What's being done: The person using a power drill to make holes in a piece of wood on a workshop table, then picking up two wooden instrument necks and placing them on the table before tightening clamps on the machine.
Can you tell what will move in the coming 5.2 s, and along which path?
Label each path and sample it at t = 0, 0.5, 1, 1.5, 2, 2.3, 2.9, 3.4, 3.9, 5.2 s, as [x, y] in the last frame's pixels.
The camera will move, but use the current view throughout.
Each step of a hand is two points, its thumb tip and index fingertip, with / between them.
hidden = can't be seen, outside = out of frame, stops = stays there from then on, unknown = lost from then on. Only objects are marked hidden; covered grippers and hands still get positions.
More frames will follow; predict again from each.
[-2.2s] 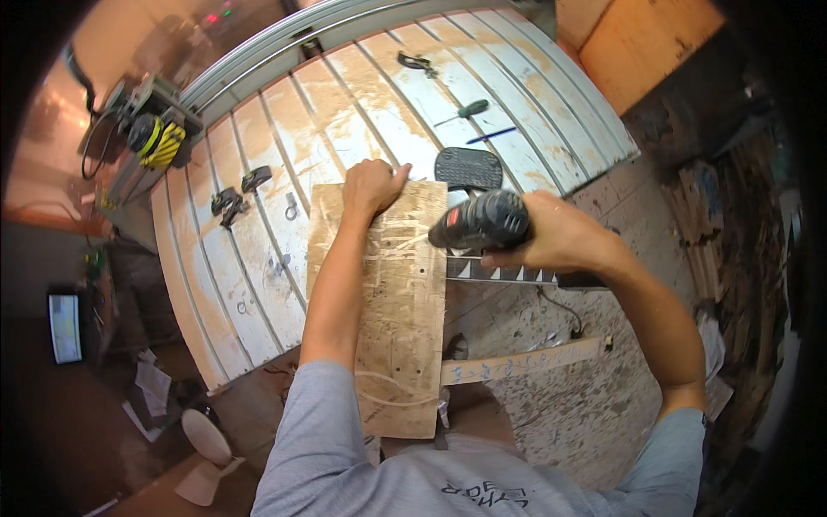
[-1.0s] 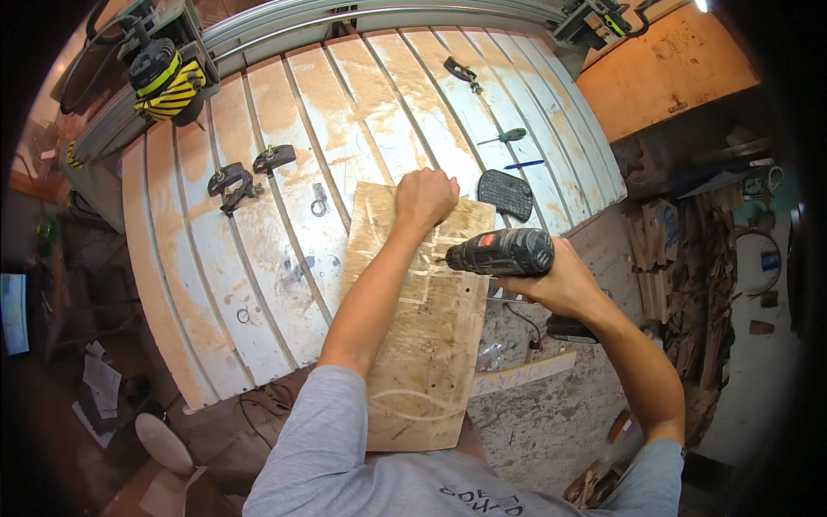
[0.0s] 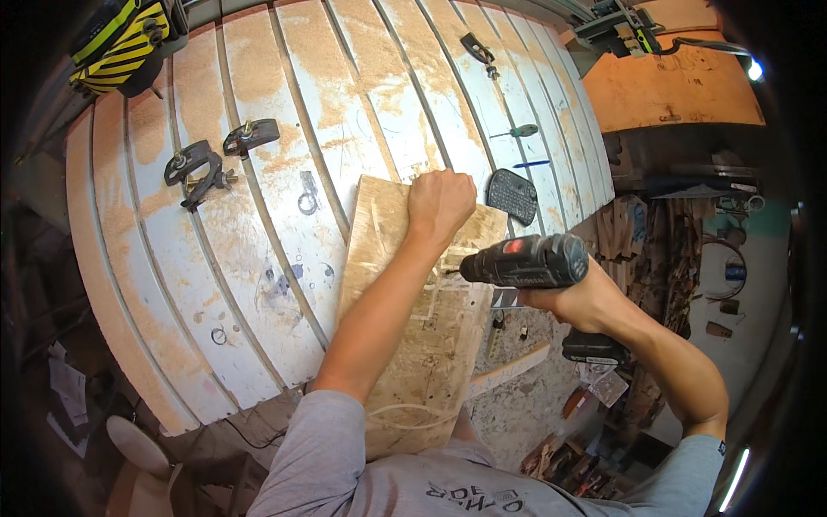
black cordless drill: [527, 262] [531, 273] [536, 272] [539, 277] [541, 281] [538, 285] [528, 293] [531, 289] [525, 267] [583, 184]
left hand: [472, 183]/[449, 199] [472, 180]/[451, 201] [473, 180]/[451, 202] [472, 180]/[450, 202] [463, 190]/[455, 203] [473, 181]/[453, 202] [456, 190]/[454, 198] [477, 184]/[454, 200] [478, 183]/[454, 196] [441, 175]/[415, 189]
right hand: [521, 298]/[518, 267] [524, 309]/[516, 259] [529, 308]/[522, 256] [544, 312]/[549, 291] [550, 311]/[555, 277] [553, 315]/[555, 264] [544, 301]/[527, 267] [556, 268]/[514, 251] [533, 304]/[531, 272] [565, 239]/[571, 218]

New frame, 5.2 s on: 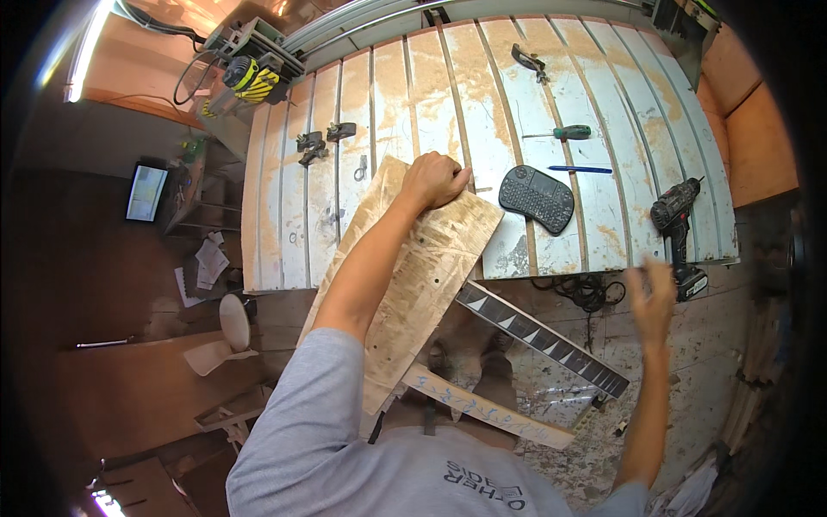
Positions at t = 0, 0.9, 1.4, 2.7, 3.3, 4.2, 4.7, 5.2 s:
wooden board with two guitar necks attached: [408, 271] [394, 277] [371, 304] [310, 183] [379, 160] [441, 258] [500, 265] [297, 128]
left hand: [468, 170]/[450, 181] [403, 403]/[413, 406] [407, 379]/[416, 355] [417, 408]/[434, 364] [450, 455]/[465, 411] [504, 473]/[516, 423] [499, 364]/[499, 335] [413, 357]/[426, 339]
right hand: [630, 279]/[640, 250] [526, 337]/[522, 295] [524, 362]/[530, 312] [534, 439]/[546, 400] [545, 439]/[554, 412] [499, 489]/[513, 459] [512, 469]/[523, 462] [444, 477]/[451, 451]

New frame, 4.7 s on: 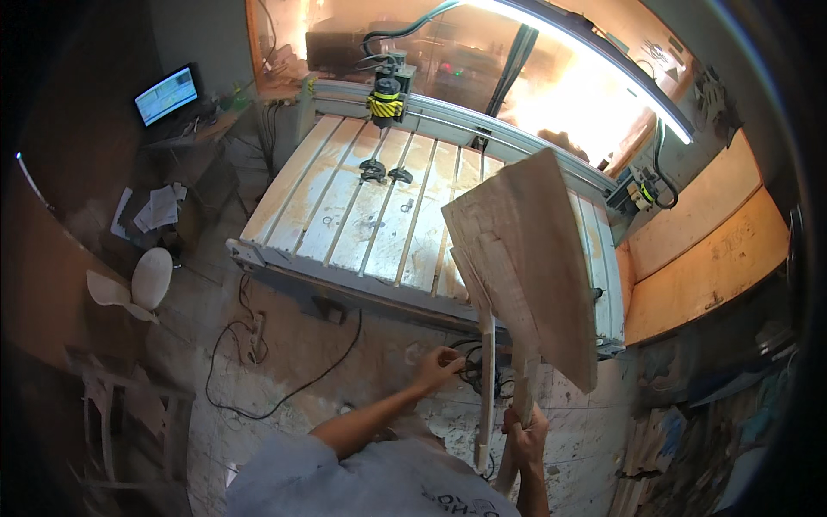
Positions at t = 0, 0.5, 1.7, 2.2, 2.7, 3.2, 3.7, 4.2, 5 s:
wooden board with two guitar necks attached: [527, 258] [512, 162] [387, 233] [388, 213] [384, 212] [389, 215] [381, 217] [376, 215] [364, 217]
left hand: [465, 366]/[460, 353] [428, 328]/[431, 324] [329, 314]/[316, 320] [281, 340]/[286, 346] [274, 381]/[280, 376] [269, 381]/[282, 376] [264, 378]/[277, 375] [252, 373]/[265, 370] [335, 401]/[361, 400]
right hand: [509, 410]/[510, 412] [505, 363]/[492, 362] [407, 302]/[391, 311] [409, 273]/[390, 283] [411, 320]/[387, 324] [398, 344]/[386, 347] [391, 342]/[381, 348] [380, 340]/[371, 348] [380, 338]/[372, 347]

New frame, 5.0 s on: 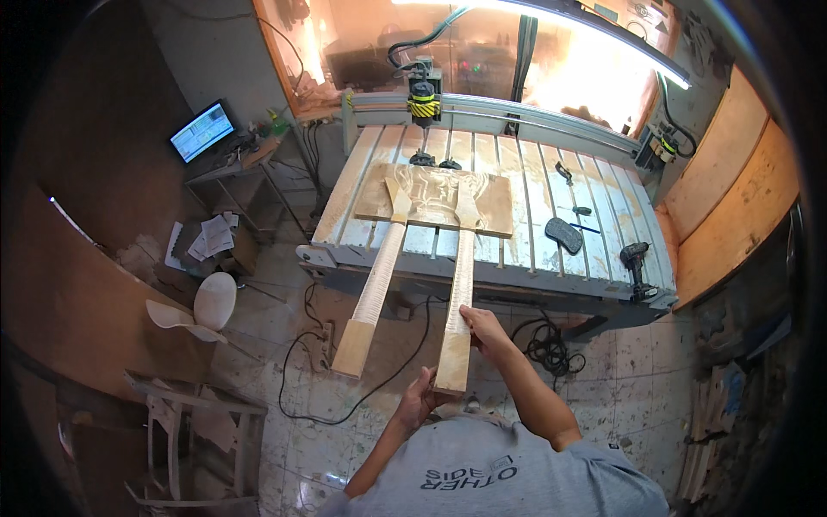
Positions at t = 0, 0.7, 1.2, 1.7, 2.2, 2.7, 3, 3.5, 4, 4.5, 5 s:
wooden board with two guitar necks attached: [434, 199] [441, 192] [439, 199] [442, 200] [441, 206] [429, 216] [435, 211] [437, 206] [431, 211] stops
black hold-down clamp: [563, 172] [563, 172] [563, 172] [563, 172] [563, 172] [560, 174] [551, 169] [544, 191] [539, 180] stops
left hand: [428, 370]/[450, 369] [439, 372]/[447, 369] [420, 395]/[422, 394] [430, 387]/[428, 393] [421, 396]/[418, 405] [417, 408]/[411, 419] [425, 400]/[424, 410] [433, 395]/[431, 402] [442, 399]/[433, 405] stops
right hand: [462, 307]/[456, 317] [524, 278]/[515, 284] [556, 195]/[551, 202] [528, 203]/[527, 205] [556, 186]/[561, 173] [561, 185]/[560, 177] [551, 183]/[546, 181] [525, 190]/[524, 186] [444, 179]/[443, 174] [450, 175]/[444, 171] [453, 167]/[444, 167]

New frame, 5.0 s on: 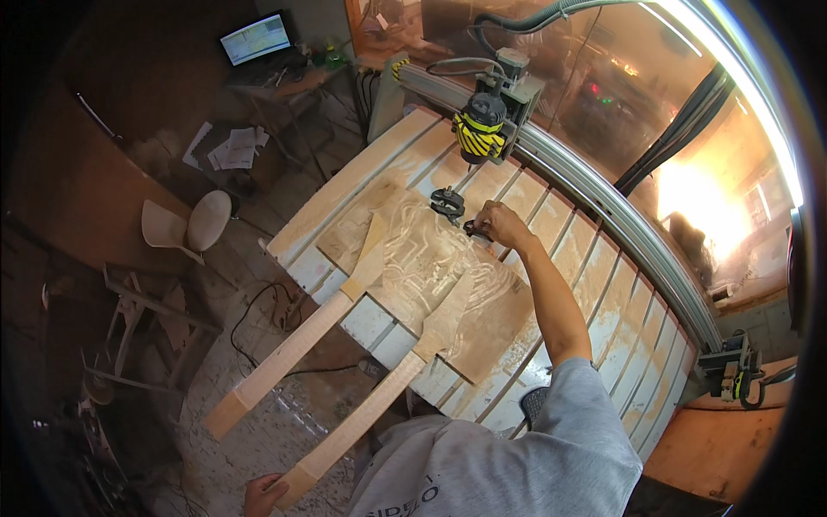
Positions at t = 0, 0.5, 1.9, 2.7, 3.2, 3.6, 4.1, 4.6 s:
right hand: [487, 231]/[478, 224] [503, 240]/[491, 230] [479, 233]/[465, 229] [476, 235]/[471, 229] [473, 228]/[475, 230] [489, 232]/[483, 225] [494, 236]/[489, 226] [479, 232]/[484, 232]

